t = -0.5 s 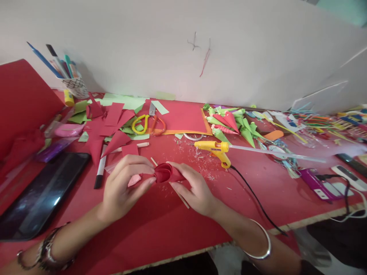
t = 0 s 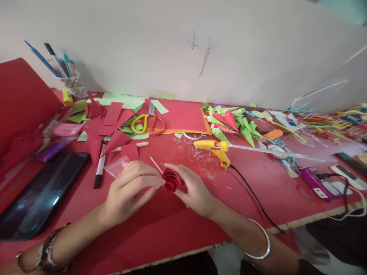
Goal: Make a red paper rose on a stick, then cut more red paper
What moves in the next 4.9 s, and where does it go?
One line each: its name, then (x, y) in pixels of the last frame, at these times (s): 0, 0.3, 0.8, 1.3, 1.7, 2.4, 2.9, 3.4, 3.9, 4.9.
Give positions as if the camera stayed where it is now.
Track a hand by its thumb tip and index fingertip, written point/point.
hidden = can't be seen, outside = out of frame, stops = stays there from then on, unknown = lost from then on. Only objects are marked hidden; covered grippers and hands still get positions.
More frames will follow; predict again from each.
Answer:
red paper rose cone: (171, 180) (182, 182) (175, 189) (172, 191) (169, 194) (164, 200) (161, 201) (162, 202) (162, 203) (162, 176)
left hand: (156, 183)/(163, 185) (168, 198)/(167, 174) (177, 203)/(175, 177) (179, 206)/(180, 180) (179, 209)/(183, 185) (183, 212)/(181, 200) (179, 216)/(178, 210) (180, 217)/(175, 210) (180, 217)/(184, 208) (172, 188)/(169, 180)
right hand: (172, 186)/(165, 167) (168, 192)/(172, 182) (164, 199)/(168, 185) (164, 209)/(160, 184) (168, 211)/(155, 190) (169, 215)/(158, 203) (160, 211)/(168, 209) (157, 212)/(171, 215) (157, 211)/(153, 202) (160, 197)/(155, 192)

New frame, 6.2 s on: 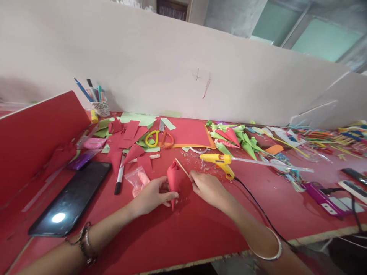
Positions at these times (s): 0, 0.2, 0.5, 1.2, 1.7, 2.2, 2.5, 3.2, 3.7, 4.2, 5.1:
red paper rose cone: (174, 181) (177, 181) (175, 165) stops
small plastic bag of pink clay: (139, 180) (139, 180) (139, 180) (140, 184) (176, 191) (185, 182) (184, 186) (178, 194) (181, 180) (183, 181) (155, 151)
thin wooden stick: (187, 174) (187, 173) (188, 174) (188, 173) (189, 160) stops
left hand: (180, 194)/(177, 190) (178, 193)/(172, 187) (172, 190)/(165, 182) (141, 175)/(138, 175) (185, 178)/(181, 182) (196, 175)/(194, 178) (190, 166)/(196, 190) (194, 176)/(193, 165) (184, 186)/(190, 166) (189, 187)/(195, 179) (154, 158)/(159, 149)
right hand: (197, 182)/(194, 183) (196, 182)/(194, 183) (195, 183)/(194, 184) (194, 184)/(194, 187) (189, 186)/(183, 176) (196, 177)/(195, 179) (196, 178)/(194, 181) (190, 187)/(184, 191) (188, 190)/(177, 181) (188, 189)/(182, 184) (198, 175)/(197, 175)

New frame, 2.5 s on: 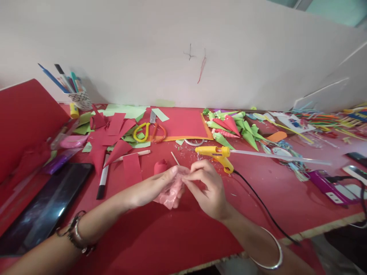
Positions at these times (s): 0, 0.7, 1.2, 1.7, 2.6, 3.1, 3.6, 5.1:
small plastic bag of pink clay: (172, 191) (164, 200) (169, 183) (171, 183) (138, 150) (123, 162) (122, 167) (122, 167)
left hand: (178, 166)/(187, 193) (183, 178)/(185, 162) (172, 190)/(181, 164) (178, 191)/(186, 180) (137, 157)/(144, 146) (128, 164)/(124, 155) (155, 151)/(178, 151) (153, 177)/(166, 152)
right hand: (187, 179)/(185, 182) (179, 190)/(173, 195) (178, 193)/(164, 184) (178, 192)/(171, 187) (189, 175)/(188, 175) (183, 176)/(175, 175) (169, 208)/(147, 181) (137, 224)/(128, 167)

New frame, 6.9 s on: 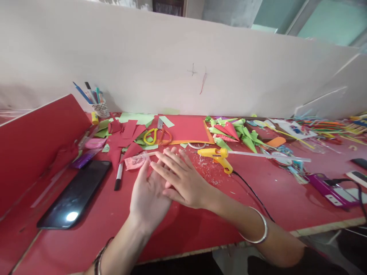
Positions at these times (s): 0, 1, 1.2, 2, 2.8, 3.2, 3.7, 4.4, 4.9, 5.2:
piece of pink clay: hidden (176, 187) (175, 184) (173, 174) hidden hidden (151, 178) (176, 166) (188, 160) (181, 162)
left hand: (152, 163)/(168, 151) (181, 189)/(186, 181) (180, 188)/(184, 181) (174, 172)/(183, 167) (175, 165)/(180, 153) (146, 150)/(162, 136) (134, 157)/(155, 133) (153, 163)/(161, 144) (192, 185)/(191, 165) (187, 171)/(185, 158)
right hand: (160, 191)/(153, 163) (176, 189)/(169, 183) (175, 189)/(168, 180) (174, 185)/(166, 180) (174, 162)/(165, 150) (150, 223)/(156, 168) (150, 235)/(161, 162) (159, 184)/(161, 146) (196, 133)/(186, 120) (185, 143)/(170, 131)

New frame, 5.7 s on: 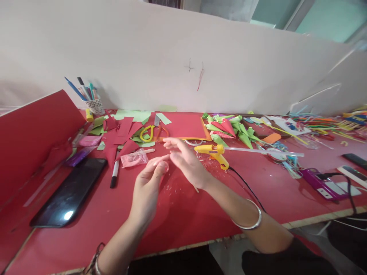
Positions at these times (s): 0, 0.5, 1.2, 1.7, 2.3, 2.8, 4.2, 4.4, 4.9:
red paper rose cone: (165, 163) (165, 163) (165, 163) (164, 163) (170, 163) (169, 156) (165, 157) stops
piece of pink clay: (169, 156) (172, 159) (176, 162) (175, 164) (172, 165) (175, 162) (169, 167) (168, 168) (168, 172)
left hand: (165, 163)/(169, 158) (166, 165)/(168, 163) (166, 169)/(158, 153) (171, 169)/(171, 168) (175, 177)/(173, 175) (178, 171)/(171, 176) (162, 157)/(173, 177) (161, 156)/(172, 177) (165, 161)/(171, 181)
right hand: (169, 154)/(163, 142) (168, 167)/(162, 161) (179, 164)/(179, 163) (178, 166)/(177, 165) (177, 171)/(170, 168) (182, 165)/(179, 163) (177, 171)/(176, 167) stops

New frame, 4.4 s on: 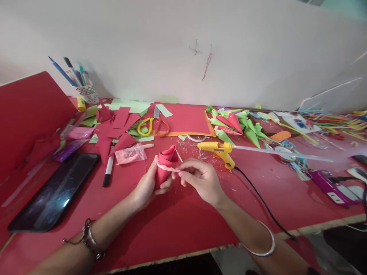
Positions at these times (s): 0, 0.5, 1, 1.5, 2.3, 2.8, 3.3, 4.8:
red paper rose cone: (165, 166) (167, 167) (171, 163) (176, 164) (170, 161) stops
piece of pink clay: (168, 168) (168, 173) (172, 168) (175, 169) (174, 166) (172, 166) (172, 169) (178, 167)
left hand: (160, 154)/(172, 178) (165, 160)/(171, 183) (164, 156)/(171, 175) (171, 164)/(173, 181) (168, 160)/(171, 177) (174, 165)/(175, 178) (179, 169)/(177, 179) unknown
right hand: (180, 174)/(179, 171) (180, 171)/(180, 170) (181, 170)/(179, 160) (180, 171)/(178, 162) (182, 167)/(181, 166) (181, 168)/(181, 159) (183, 165)/(180, 161) (179, 170)/(182, 162)

